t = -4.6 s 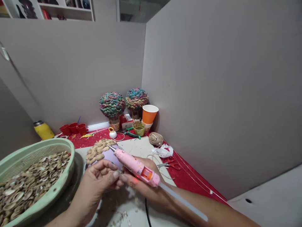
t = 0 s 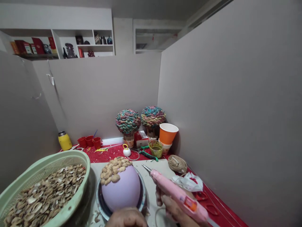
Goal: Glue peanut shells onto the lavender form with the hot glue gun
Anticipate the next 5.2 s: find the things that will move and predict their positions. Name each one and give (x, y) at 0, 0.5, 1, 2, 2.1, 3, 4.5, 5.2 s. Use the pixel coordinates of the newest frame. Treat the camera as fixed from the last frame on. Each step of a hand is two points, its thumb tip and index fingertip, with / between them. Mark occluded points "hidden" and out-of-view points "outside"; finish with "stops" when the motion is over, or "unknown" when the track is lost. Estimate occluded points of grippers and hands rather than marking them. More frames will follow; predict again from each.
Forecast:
pink hot glue gun: (178, 195) (168, 184) (164, 223) (158, 225) (159, 226) (163, 225) outside outside
peanut shell half: hidden (129, 207) (128, 199) (129, 198) (129, 198) (130, 204) (128, 198) (126, 195)
right hand: (161, 196)/(153, 191) (160, 185)/(154, 193) outside/(158, 225) (162, 219)/outside (162, 218)/outside outside outside outside

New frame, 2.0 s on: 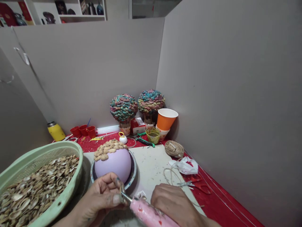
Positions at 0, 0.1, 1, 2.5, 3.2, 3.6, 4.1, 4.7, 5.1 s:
pink hot glue gun: (155, 218) (155, 218) (160, 219) (163, 221) stops
peanut shell half: (123, 192) (123, 192) (124, 198) (122, 192) (120, 188) (119, 188) (118, 186) (122, 194) (122, 192)
left hand: (122, 199)/(120, 190) (122, 198)/(120, 191) (124, 206)/(119, 193) (122, 196)/(116, 187) (120, 193)/(112, 178) (119, 192)/(111, 176) (118, 189)/(110, 175) (122, 198)/(114, 182) (121, 196)/(114, 180)
right hand: (159, 213)/(159, 225) (159, 213)/(161, 224) outside/(168, 226) outside/(165, 223) stops

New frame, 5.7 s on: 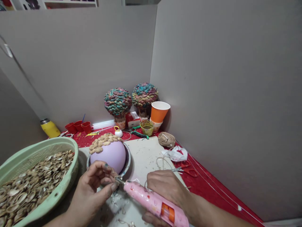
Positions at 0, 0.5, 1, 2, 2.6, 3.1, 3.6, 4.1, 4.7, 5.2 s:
pink hot glue gun: (153, 202) (153, 203) (152, 203) (152, 202) (152, 200) (154, 170) (148, 157) stops
peanut shell half: (116, 178) (115, 177) (116, 176) (113, 174) (113, 174) (108, 181) (89, 181) (68, 181) (90, 166) (97, 158)
lavender form with peanut shells: (108, 152) (108, 152) (108, 152) (108, 152) (108, 152) (108, 152) (108, 152) (108, 152) (110, 159) (108, 161)
left hand: (115, 182)/(108, 172) (115, 181)/(109, 172) (113, 179)/(107, 170) (111, 176)/(103, 168) (111, 176)/(102, 167) (103, 184)/(93, 170) unknown
right hand: (142, 213)/(157, 204) (141, 213)/(156, 204) (141, 214)/(157, 204) (141, 214)/(155, 201) (142, 208)/(156, 201) (144, 170)/(156, 173) (151, 164)/(155, 159) (111, 135)/(110, 127) (103, 136)/(103, 135) (106, 137)/(108, 130)

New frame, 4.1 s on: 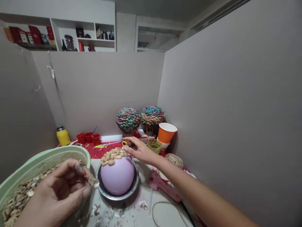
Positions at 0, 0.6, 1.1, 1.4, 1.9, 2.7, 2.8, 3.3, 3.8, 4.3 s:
peanut shell half: (94, 183) (109, 174) (114, 168) (117, 166) (118, 167) hidden hidden hidden hidden hidden
lavender form with peanut shells: (117, 172) (120, 173) (120, 174) (120, 174) (120, 174) (118, 176) (118, 175) (117, 177) stops
left hand: (92, 184)/(84, 176) (112, 174)/(104, 171) (118, 170)/(111, 167) (121, 168)/(113, 165) (119, 164)/(116, 171) (115, 155)/(117, 149) (115, 155)/(117, 150) (115, 156)/(118, 151) stops
right hand: (124, 148)/(123, 141) (117, 149)/(115, 148) (119, 150)/(120, 144) (119, 151)/(120, 144) (119, 151)/(119, 145) (124, 169)/(121, 164) (122, 174)/(118, 171) (119, 172)/(114, 170) stops

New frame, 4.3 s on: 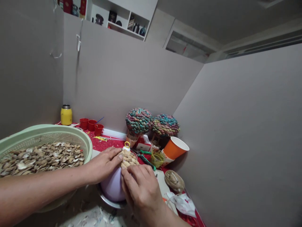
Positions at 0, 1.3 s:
left hand: (123, 155)/(123, 149) (124, 150)/(131, 154)
right hand: (126, 176)/(122, 169) (124, 187)/(120, 167)

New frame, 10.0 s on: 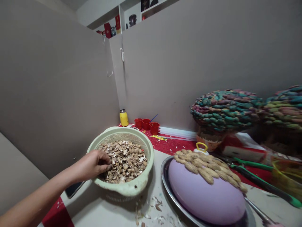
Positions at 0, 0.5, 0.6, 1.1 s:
peanut shell half: (110, 166) (108, 156) (113, 158) (174, 204)
left hand: (110, 168)/(109, 170) (112, 157)/(112, 151) (114, 161)/(115, 154) (181, 203)/(168, 192)

